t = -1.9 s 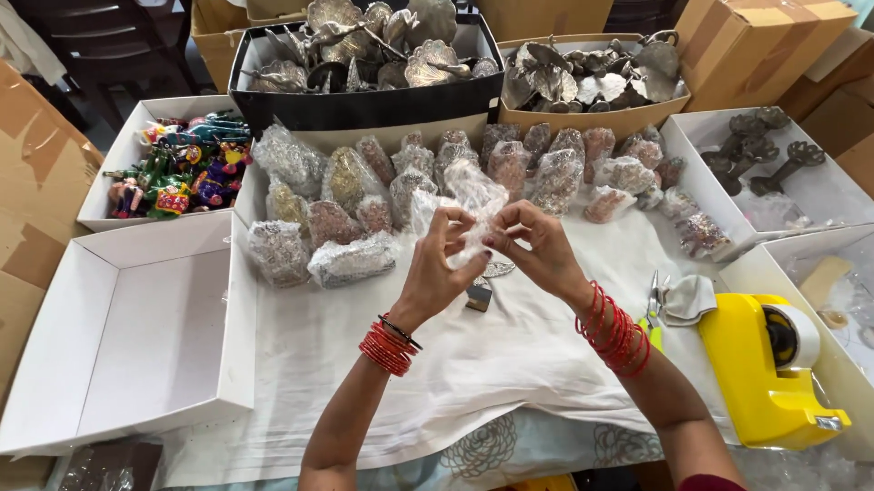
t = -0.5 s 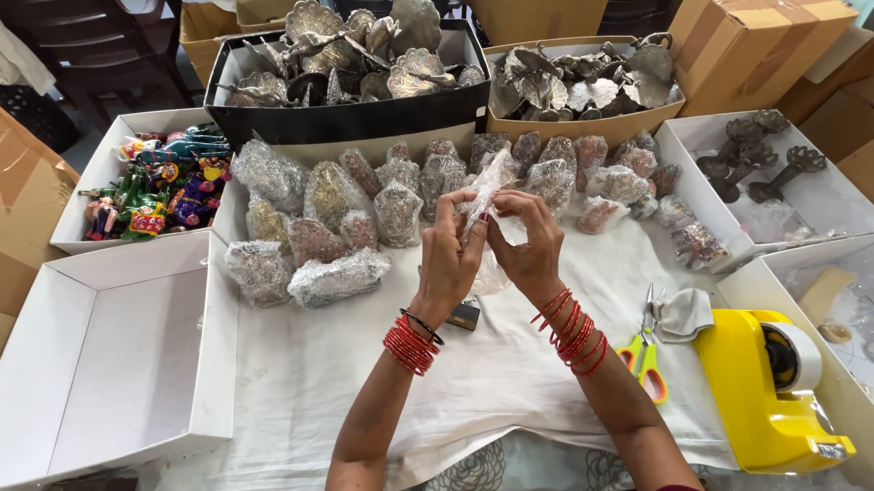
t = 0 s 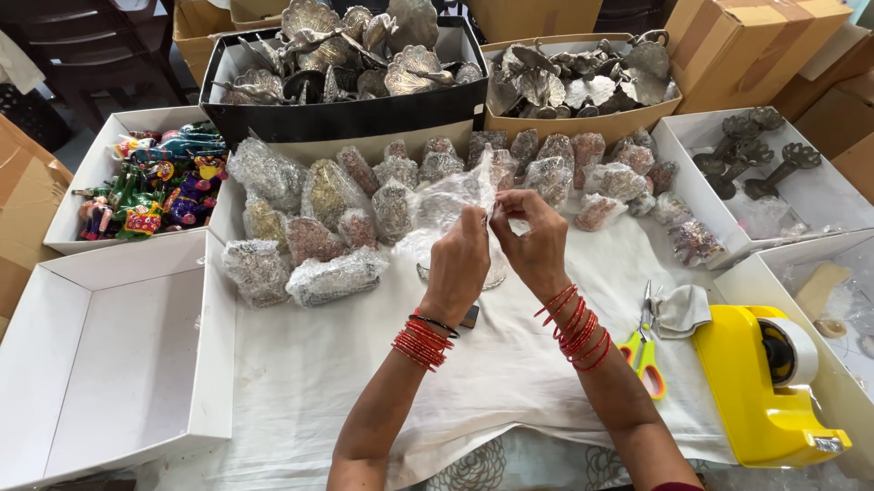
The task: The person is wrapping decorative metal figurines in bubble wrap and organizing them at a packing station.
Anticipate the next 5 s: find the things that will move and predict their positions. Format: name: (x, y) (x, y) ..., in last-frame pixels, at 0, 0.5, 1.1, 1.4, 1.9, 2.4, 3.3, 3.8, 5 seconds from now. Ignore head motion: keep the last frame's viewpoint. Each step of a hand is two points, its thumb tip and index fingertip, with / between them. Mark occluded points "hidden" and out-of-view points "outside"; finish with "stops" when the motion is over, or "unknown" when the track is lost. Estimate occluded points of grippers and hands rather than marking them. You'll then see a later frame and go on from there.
clear bubble wrap sheet: (451, 207) (442, 202) (453, 210) (470, 221) (475, 232) (417, 240) (467, 249) (435, 219) (406, 249)
left hand: (484, 226)/(478, 218) (478, 223)/(474, 206) (488, 223)/(479, 211) (493, 228)/(481, 225) (483, 218)/(478, 211) (477, 228)/(477, 218) (446, 206)/(450, 217) (411, 199)/(417, 205) (486, 235)/(485, 222)
right hand: (495, 206)/(503, 198) (512, 199)/(512, 188) (507, 206)/(510, 195) (518, 199)/(523, 187) (501, 215)/(508, 181) (502, 219)/(492, 208) (495, 216)/(498, 220) (602, 180)/(588, 169) (503, 232)/(502, 213)

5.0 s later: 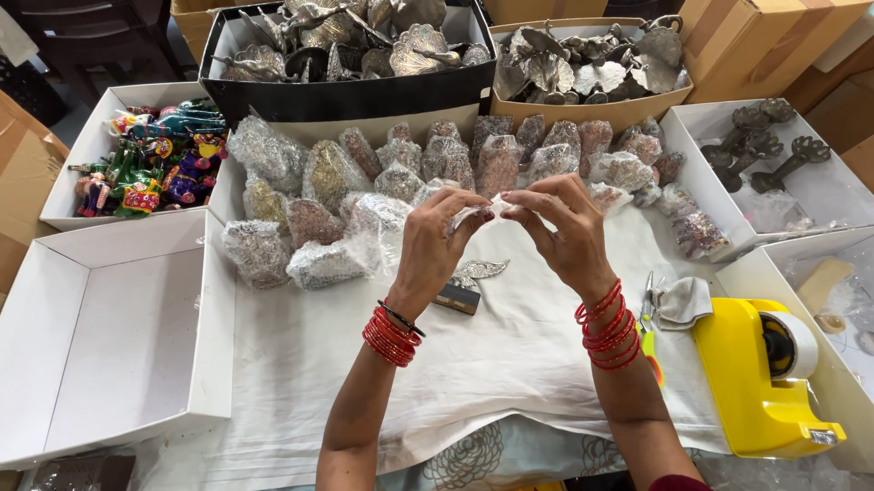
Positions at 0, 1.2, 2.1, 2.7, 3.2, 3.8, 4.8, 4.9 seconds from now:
clear bubble wrap sheet: (407, 229) (439, 234) (437, 221) (440, 209) (428, 226) (430, 243) (425, 204) (425, 204)
left hand: (489, 216)/(489, 203) (485, 205)/(490, 211) (502, 229)/(485, 218) (505, 234)/(482, 211) (503, 247)/(499, 233) (491, 247)/(492, 234) (407, 177)/(419, 192) (397, 174)/(412, 180)
right hand: (506, 214)/(506, 194) (510, 200)/(512, 200) (547, 189)/(554, 160) (514, 231)/(512, 216) (519, 225)/(529, 204) (529, 205)/(558, 181) (572, 167)/(569, 168) (558, 162)/(552, 159)

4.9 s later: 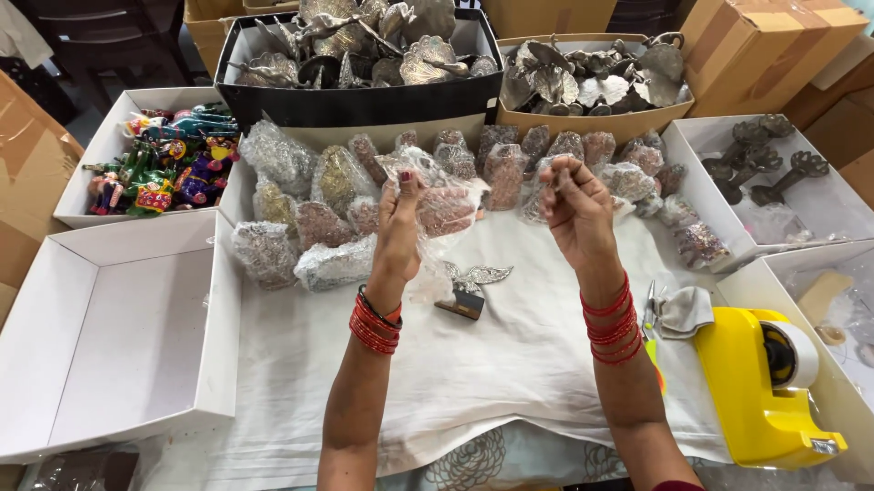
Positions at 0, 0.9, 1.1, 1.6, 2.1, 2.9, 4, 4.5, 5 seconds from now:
clear bubble wrap sheet: (434, 211) (437, 221) (437, 222) (430, 231) (446, 228) (425, 205) (397, 227) (406, 232) (405, 222)
left hand: (408, 181)/(422, 188) (412, 178)/(432, 179) (407, 181)/(435, 178) (415, 206)/(431, 189) (427, 184)/(454, 196) (408, 189)/(401, 178) (498, 242)/(496, 246) (500, 246)/(502, 249) (486, 233)/(488, 234)
right hand: (565, 173)/(560, 169) (598, 173)/(583, 197) (593, 170)/(567, 186) (578, 179)/(578, 161) (568, 194)/(554, 173) (514, 238)/(513, 227) (531, 200)/(526, 204) (541, 187)/(534, 197) (530, 207)/(523, 193)

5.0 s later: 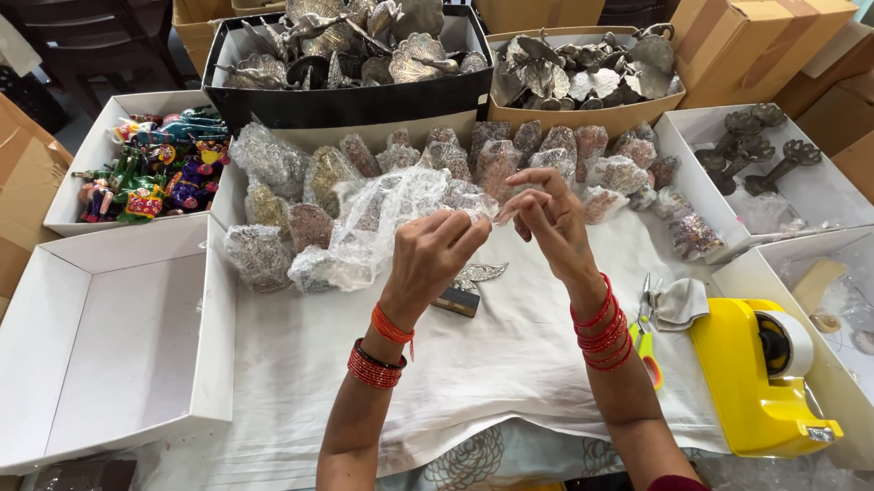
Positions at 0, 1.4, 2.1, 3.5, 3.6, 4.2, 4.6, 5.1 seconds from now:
clear bubble wrap sheet: (399, 218) (399, 224) (382, 229) (386, 197) (396, 244) (432, 233) (441, 233) (448, 239)
left hand: (480, 227)/(482, 228) (483, 234)/(482, 247) (423, 176)/(423, 188) (457, 152)/(465, 142) (465, 176)/(473, 182) (483, 214)/(482, 153) (498, 200)/(500, 157) (492, 183)/(489, 179)
right hand: (524, 199)/(516, 185) (504, 201)/(507, 204) (581, 157)/(582, 154) (541, 184)/(541, 189) (533, 179)/(533, 184) (542, 184)/(546, 179) (516, 175)/(516, 166) (503, 183)/(504, 172)

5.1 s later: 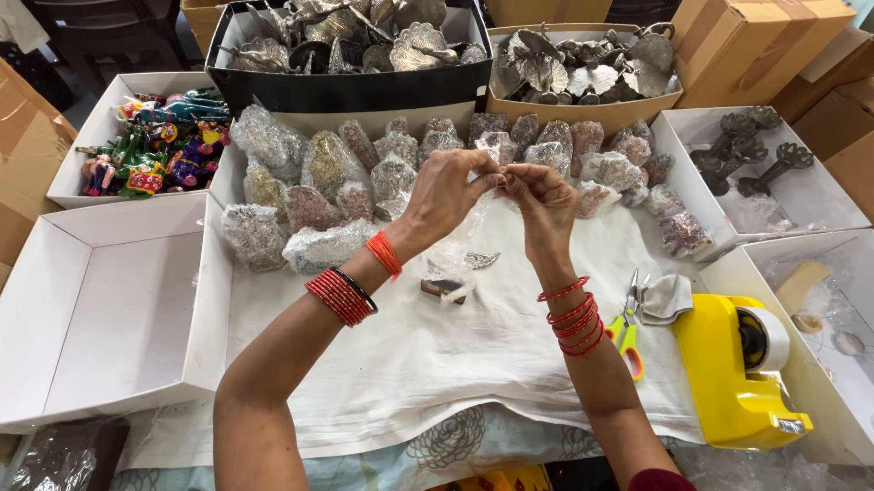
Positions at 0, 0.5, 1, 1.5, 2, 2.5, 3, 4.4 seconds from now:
clear bubble wrap sheet: (453, 232) (447, 237) (408, 171) (409, 152) (402, 252) (426, 227) (435, 241) (459, 209)
left hand: (500, 178)/(497, 173) (491, 180)/(490, 181) (457, 197)/(456, 130) (449, 198)/(463, 131) (426, 230)/(473, 181) (418, 206)/(459, 154) (406, 173)/(411, 165) (442, 242)/(421, 225)
right hand: (510, 178)/(512, 167) (500, 193)/(506, 156) (610, 188)/(571, 195) (318, 294)/(291, 277) (473, 229)/(486, 129) (486, 268)/(471, 231) (498, 274)/(492, 265) (541, 222)/(531, 224)

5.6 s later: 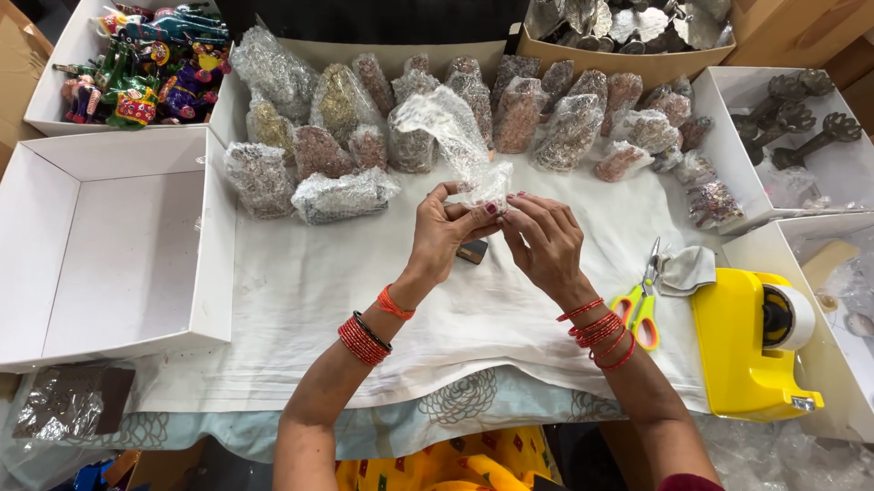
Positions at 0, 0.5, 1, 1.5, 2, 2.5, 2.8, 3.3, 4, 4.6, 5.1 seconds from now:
clear bubble wrap sheet: (453, 147) (433, 146) (444, 236) (479, 230) (400, 220) (382, 207) (385, 192) (400, 178) (411, 172) (394, 160) (422, 162)
left hand: (484, 204)/(476, 187) (527, 240)/(536, 202) (481, 205)/(470, 221) (474, 193)/(458, 218) (485, 212)/(479, 202) (488, 222)/(488, 210) (486, 217)/(488, 212) (494, 219)/(484, 231) (487, 215)/(474, 231) (443, 174)/(434, 173) (447, 172)/(449, 169)
right hand: (501, 220)/(509, 212) (529, 222)/(523, 216) (515, 208)/(514, 201) (517, 206)/(515, 202) (517, 207)/(536, 180) (502, 215)/(504, 200) (505, 215)/(507, 207) (510, 213)/(509, 205) (563, 165)/(556, 169) (609, 143)/(604, 146) (581, 155)/(573, 151)

